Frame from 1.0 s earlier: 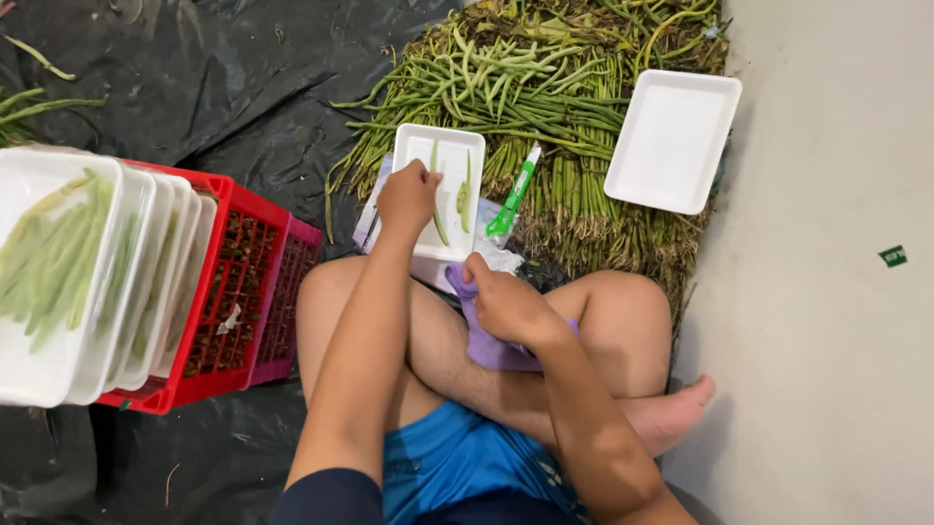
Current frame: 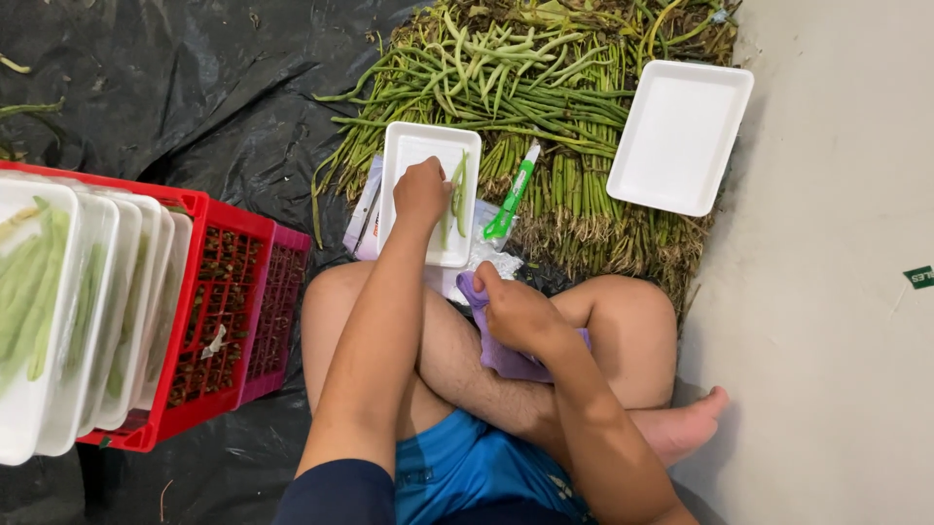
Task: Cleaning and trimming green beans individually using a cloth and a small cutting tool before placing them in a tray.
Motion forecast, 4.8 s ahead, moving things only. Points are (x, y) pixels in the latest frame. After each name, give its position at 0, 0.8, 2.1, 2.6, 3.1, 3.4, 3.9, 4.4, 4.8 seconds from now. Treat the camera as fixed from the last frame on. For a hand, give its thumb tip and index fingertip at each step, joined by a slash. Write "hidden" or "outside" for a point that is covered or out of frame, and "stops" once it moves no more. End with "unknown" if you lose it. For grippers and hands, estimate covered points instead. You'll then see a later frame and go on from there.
left hand: (445, 185)/(438, 184) (451, 188)/(438, 189) (442, 186)/(436, 187) (449, 188)/(440, 190) (450, 191)/(441, 196) (444, 202)/(439, 205) (442, 200)/(439, 202) (446, 198)/(442, 197) (445, 195)/(445, 191)

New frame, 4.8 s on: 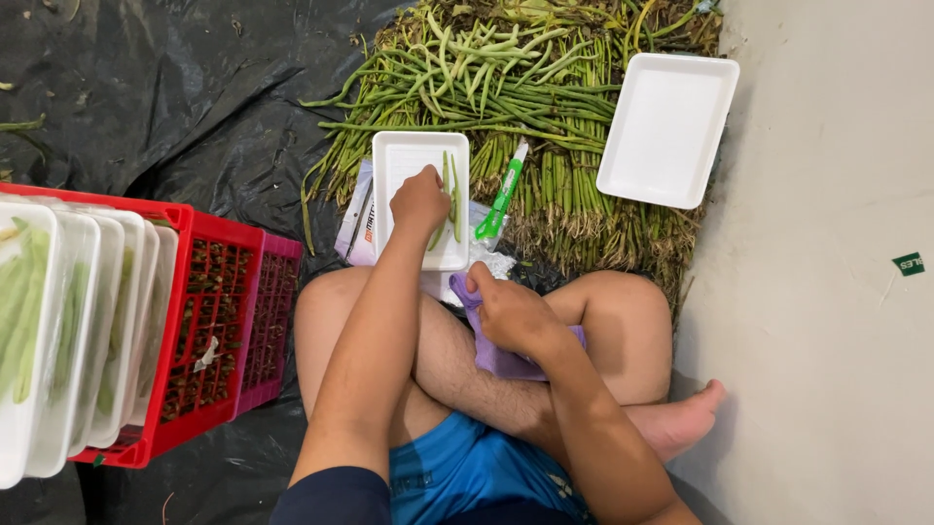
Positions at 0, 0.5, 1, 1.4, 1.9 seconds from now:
long green bean: (445, 200) (456, 181) (456, 181) (456, 181) hidden
purple cloth: (502, 337) (510, 326) (564, 292) (583, 271) (577, 267)
left hand: (436, 196)/(436, 191) (436, 189)/(431, 184) (498, 207)/(489, 197) (497, 186)/(485, 178) (474, 110)/(459, 102)
right hand: (485, 310)/(478, 293) (501, 299)/(496, 278) (574, 259)/(580, 235) (602, 233)/(617, 215) (593, 234)/(603, 216)

